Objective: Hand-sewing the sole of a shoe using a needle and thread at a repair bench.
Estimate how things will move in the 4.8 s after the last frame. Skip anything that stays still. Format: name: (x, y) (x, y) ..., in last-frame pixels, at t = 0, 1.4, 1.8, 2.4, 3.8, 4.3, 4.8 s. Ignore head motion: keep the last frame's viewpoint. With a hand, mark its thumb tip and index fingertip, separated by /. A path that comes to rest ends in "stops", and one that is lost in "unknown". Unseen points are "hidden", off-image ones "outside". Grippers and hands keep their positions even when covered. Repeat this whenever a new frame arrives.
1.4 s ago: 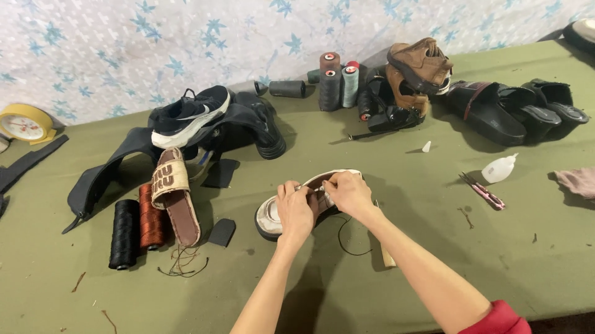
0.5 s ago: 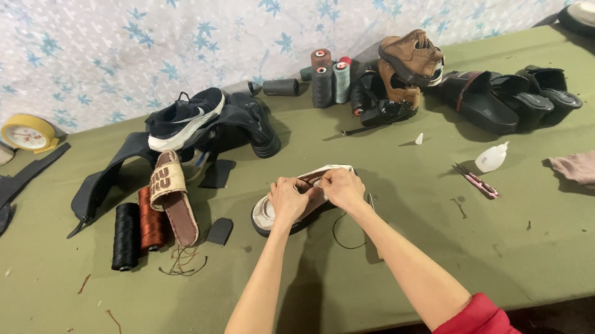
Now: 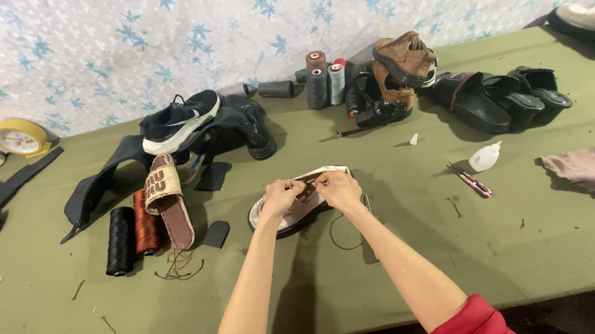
left hand: (303, 184)/(304, 185) (304, 188)/(304, 188) (301, 186)/(306, 181) (298, 195)/(310, 179) (306, 186)/(309, 185) (303, 180)/(306, 179) (303, 179)/(306, 179)

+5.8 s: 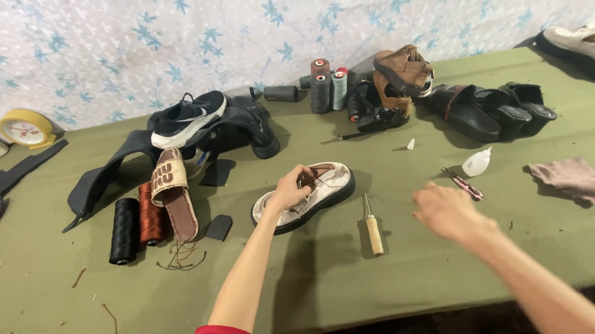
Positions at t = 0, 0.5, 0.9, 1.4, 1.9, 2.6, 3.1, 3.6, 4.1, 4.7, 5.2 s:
white loafer with black sole: (305, 199) (311, 213) (314, 216) (309, 220) (314, 227) (315, 230) (315, 226) (315, 224) (310, 224) stops
dark sewing thread: (358, 189) (376, 198) (377, 201) (375, 200) (382, 206) (383, 207) (382, 213) (381, 215) (319, 210) stops
left hand: (309, 191)/(312, 175) (316, 201)/(313, 178) (305, 192)/(315, 187) (306, 195)/(300, 197) (312, 202)/(324, 200) (319, 206)/(317, 210) (311, 185)/(315, 191) (288, 175)/(293, 178) (276, 177)/(280, 177) (282, 177)/(285, 179) (286, 177)/(289, 178)
right hand: (406, 209)/(412, 207) (329, 213)/(334, 201) (334, 212)/(337, 202) (338, 212)/(338, 201) (350, 228)/(348, 219) (357, 236)/(357, 232) (353, 228)/(347, 218) (346, 223)/(342, 212) (324, 220)/(335, 210) (331, 219)/(332, 210) (331, 222)/(339, 225)

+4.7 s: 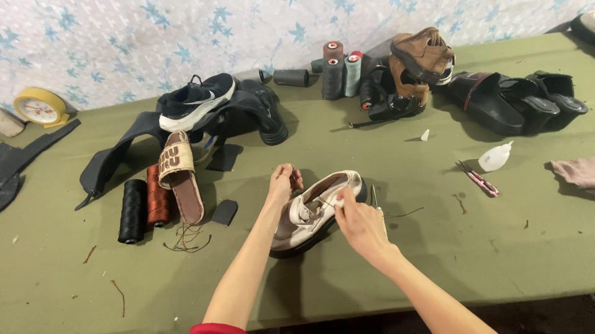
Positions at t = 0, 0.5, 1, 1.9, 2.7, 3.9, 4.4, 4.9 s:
white loafer with black sole: (314, 213) (315, 212) (312, 213) (310, 214) (318, 212) (325, 192) stops
dark sewing thread: (326, 203) (329, 203) (319, 197) (324, 196) (324, 195) (360, 206) (388, 213) (388, 213)
left hand: (289, 165)/(293, 167) (294, 165)/(296, 166) (312, 175)/(302, 185) (303, 181)/(292, 190) (304, 154)/(306, 164) (252, 159)/(257, 168) (225, 172)/(215, 167) (286, 230)/(248, 225)
right hand: (338, 210)/(340, 202) (338, 214)/(346, 217) (330, 200)/(328, 202) (335, 197)/(333, 204) (336, 198)/(334, 203) (413, 218)/(406, 217) (452, 235)/(458, 217) (409, 240)/(416, 227)

